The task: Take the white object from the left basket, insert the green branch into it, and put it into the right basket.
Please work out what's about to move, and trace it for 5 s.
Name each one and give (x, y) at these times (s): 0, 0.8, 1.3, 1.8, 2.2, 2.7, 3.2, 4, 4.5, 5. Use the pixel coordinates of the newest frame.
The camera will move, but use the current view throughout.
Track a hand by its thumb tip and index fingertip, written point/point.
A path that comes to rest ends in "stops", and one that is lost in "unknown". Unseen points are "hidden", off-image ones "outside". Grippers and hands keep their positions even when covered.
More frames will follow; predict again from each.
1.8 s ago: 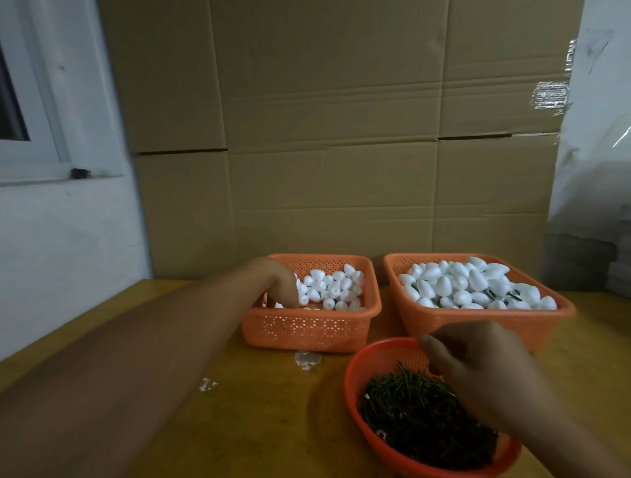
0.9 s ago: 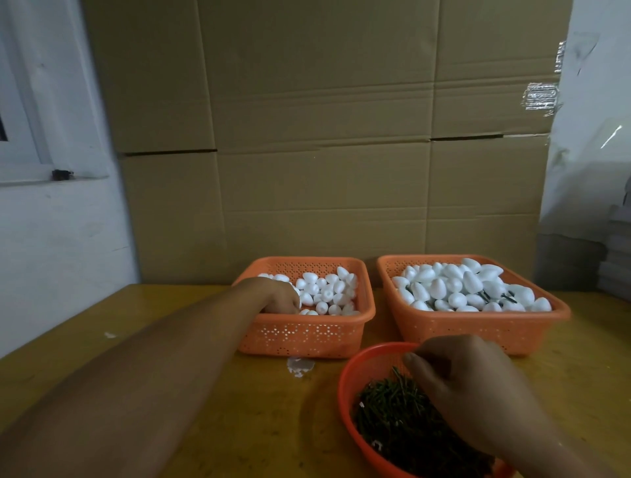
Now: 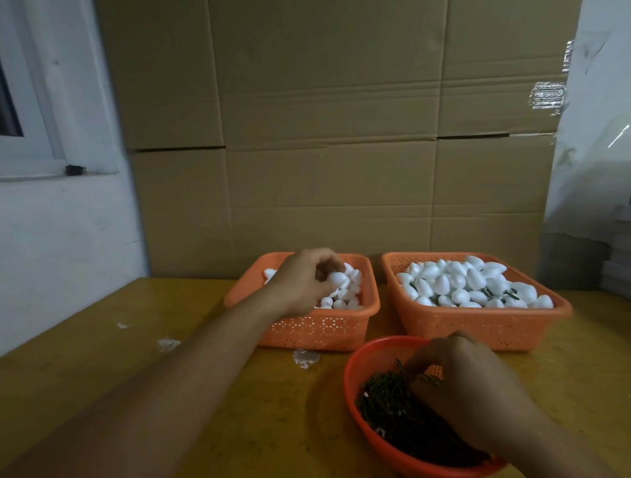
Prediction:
white foam bud: (337, 279) (383, 329) (380, 334) (385, 333) (385, 333) (382, 330) (380, 330) (377, 322) (436, 275) (487, 269)
short green stem: hidden hidden hidden (406, 324) (401, 328) (396, 331) (389, 339) (424, 308) (443, 291) hidden
left hand: (338, 282)/(343, 272) (379, 339)/(392, 315) (390, 353)/(385, 336) (383, 339)/(391, 328) (380, 333)/(394, 325) (374, 327)/(395, 328) (376, 325)/(388, 329) (384, 323)/(390, 331) (379, 334)/(375, 345) (381, 336)/(393, 338)
right hand: (405, 384)/(394, 360) (402, 407)/(397, 400) (401, 341)/(389, 326) (421, 327)/(412, 317) (413, 335)/(405, 326) (407, 335)/(400, 329) (386, 349)/(390, 356) (380, 343)/(376, 354) (441, 293)/(440, 299) (492, 269)/(498, 281)

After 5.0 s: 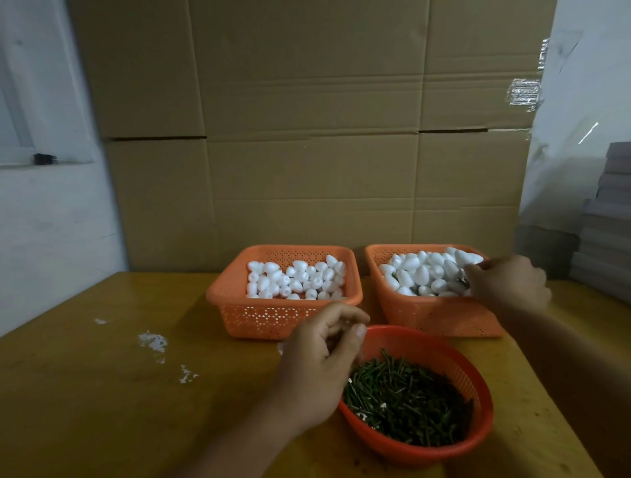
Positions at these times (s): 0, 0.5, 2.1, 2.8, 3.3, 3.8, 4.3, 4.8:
white foam bud: hidden hidden hidden (315, 265) (360, 304) (371, 336) (363, 319) (358, 325)
left hand: (362, 324)/(374, 327) (338, 353)/(379, 349) (265, 310)/(263, 295) (306, 275)/(313, 259) (359, 314)/(373, 301) (376, 351)/(385, 325) (363, 323)/(371, 295) (358, 312)/(368, 327)
right hand: (469, 260)/(475, 271) (461, 258)/(463, 272) (396, 346)/(376, 335) (390, 353)/(374, 341) (375, 386)/(374, 370) (388, 391)/(379, 384) (388, 356)/(389, 355) (383, 331)/(388, 329)

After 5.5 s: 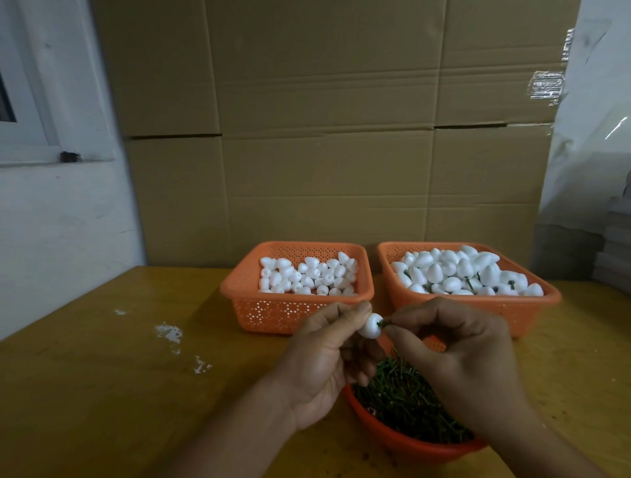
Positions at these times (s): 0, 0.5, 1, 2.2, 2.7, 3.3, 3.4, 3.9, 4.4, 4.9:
white foam bud: (371, 326) (375, 328) (373, 316) (477, 253) (485, 258) hidden hidden hidden hidden hidden
short green stem: (383, 324) (385, 330) hidden (486, 262) hidden hidden hidden hidden hidden hidden
left hand: (374, 309)/(377, 331) (382, 317)/(374, 325) (379, 321)/(385, 315) (371, 310)/(385, 353) (369, 310)/(392, 366) (324, 264)/(335, 295) (303, 250)/(314, 264) (269, 301)/(265, 296) (277, 301)/(284, 294) (306, 269)/(320, 259)
right hand: (389, 334)/(390, 331) (387, 342)/(384, 338) (388, 336)/(382, 334) (493, 271)/(490, 284) (470, 264)/(491, 277) (434, 302)/(418, 294) (422, 321)/(404, 301) (410, 333)/(396, 310) (405, 340)/(390, 324) (397, 353)/(385, 334)

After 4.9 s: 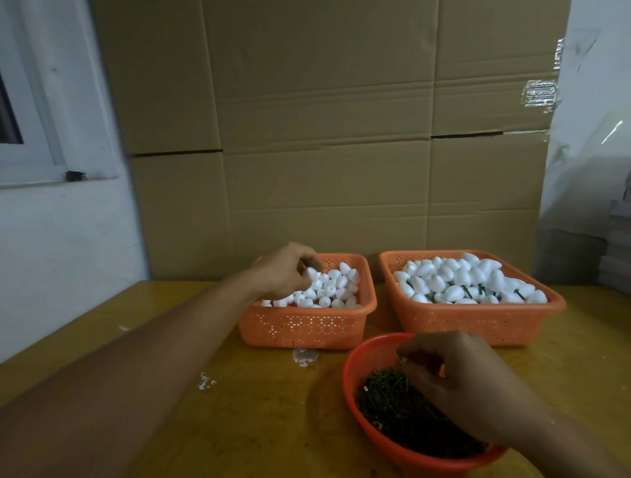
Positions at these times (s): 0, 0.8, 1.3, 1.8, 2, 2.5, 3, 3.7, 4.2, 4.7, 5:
white foam bud: (310, 274) (393, 332) (377, 317) (374, 325) (370, 328) (369, 330) (369, 336) (379, 318) (372, 320) (441, 269) (467, 260)
short green stem: hidden hidden hidden hidden (396, 323) (385, 330) (382, 337) hidden hidden hidden (477, 266)
left hand: (308, 281)/(322, 271) (390, 330)/(403, 313) (381, 330)/(387, 309) (377, 328)/(385, 318) (370, 320)/(374, 322) (364, 312)/(379, 332) (364, 310)/(385, 336) (381, 317)/(394, 324) (382, 318)/(380, 341) (360, 313)/(386, 327) (368, 317)/(391, 338)
right hand: (401, 365)/(389, 346) (391, 422)/(402, 408) (402, 388)/(396, 389) (405, 342)/(398, 343) (404, 336)/(410, 330) (401, 335)/(392, 343) (389, 343)/(381, 336) (384, 338)/(381, 338) (374, 343)/(373, 359) (446, 283)/(443, 294) (479, 273)/(476, 287)

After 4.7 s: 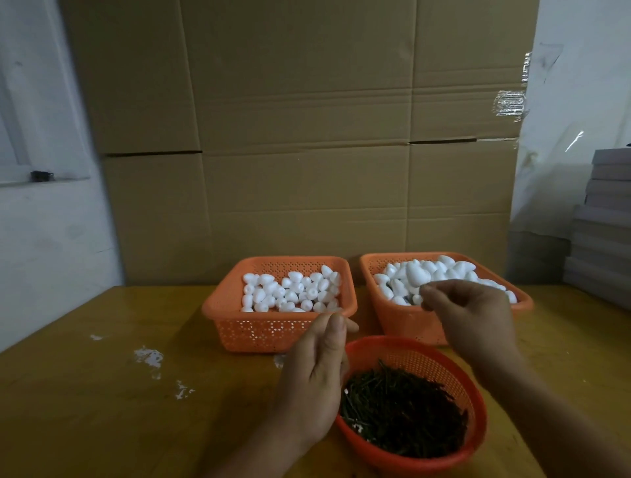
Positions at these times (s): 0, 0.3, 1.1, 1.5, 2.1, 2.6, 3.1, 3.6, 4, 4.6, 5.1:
white foam bud: (418, 273) (443, 263) hidden hidden hidden hidden hidden hidden hidden hidden hidden
white foam bud: hidden hidden hidden hidden hidden hidden (328, 293) (367, 343) (364, 335) (360, 331) (358, 331)
left hand: (339, 319)/(365, 331) (347, 323)/(369, 342) (321, 305)/(316, 320) (274, 281)/(266, 294) (262, 321)/(267, 310) (261, 311)/(283, 304) (329, 302)/(334, 289) (372, 352)/(378, 323) (364, 340)/(372, 314) (370, 342)/(370, 329) (355, 328)/(365, 325)
right hand: (423, 287)/(420, 297) (454, 275)/(452, 289) (424, 299)/(413, 282) (391, 343)/(381, 329) (391, 347)/(381, 337) (391, 350)/(381, 340) (382, 393)/(370, 384) (381, 419)/(378, 399) (397, 384)/(387, 386) (381, 366)/(375, 336) (402, 319)/(397, 297)

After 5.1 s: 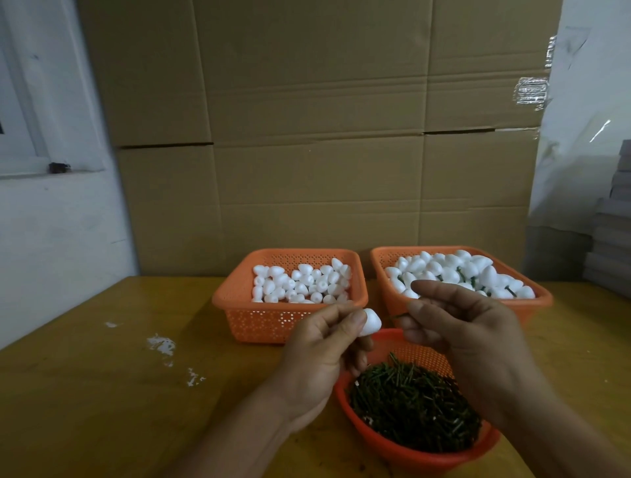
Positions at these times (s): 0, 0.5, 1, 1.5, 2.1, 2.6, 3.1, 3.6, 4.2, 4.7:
white foam bud: (369, 322) (373, 326) (366, 324) (368, 316) (367, 310) (367, 311) (455, 256) (463, 265) hidden hidden
short green stem: (401, 315) (389, 321) (380, 328) hidden hidden hidden hidden hidden hidden hidden
left hand: (366, 319)/(376, 317) (369, 318)/(387, 328) (362, 308)/(378, 323) (371, 322)/(379, 314) (373, 310)/(377, 326) (377, 312)/(381, 325) (370, 317)/(384, 310) (378, 323)/(389, 328) (372, 315)/(356, 345) (284, 266)/(303, 263)
right hand: (415, 310)/(410, 288) (406, 319)/(400, 296) (387, 333)/(379, 329) (378, 334)/(380, 342) (373, 331)/(367, 345) (371, 333)/(369, 351) (455, 271)/(454, 277) (475, 276)/(475, 295) (427, 285)/(430, 331) (395, 321)/(422, 360)

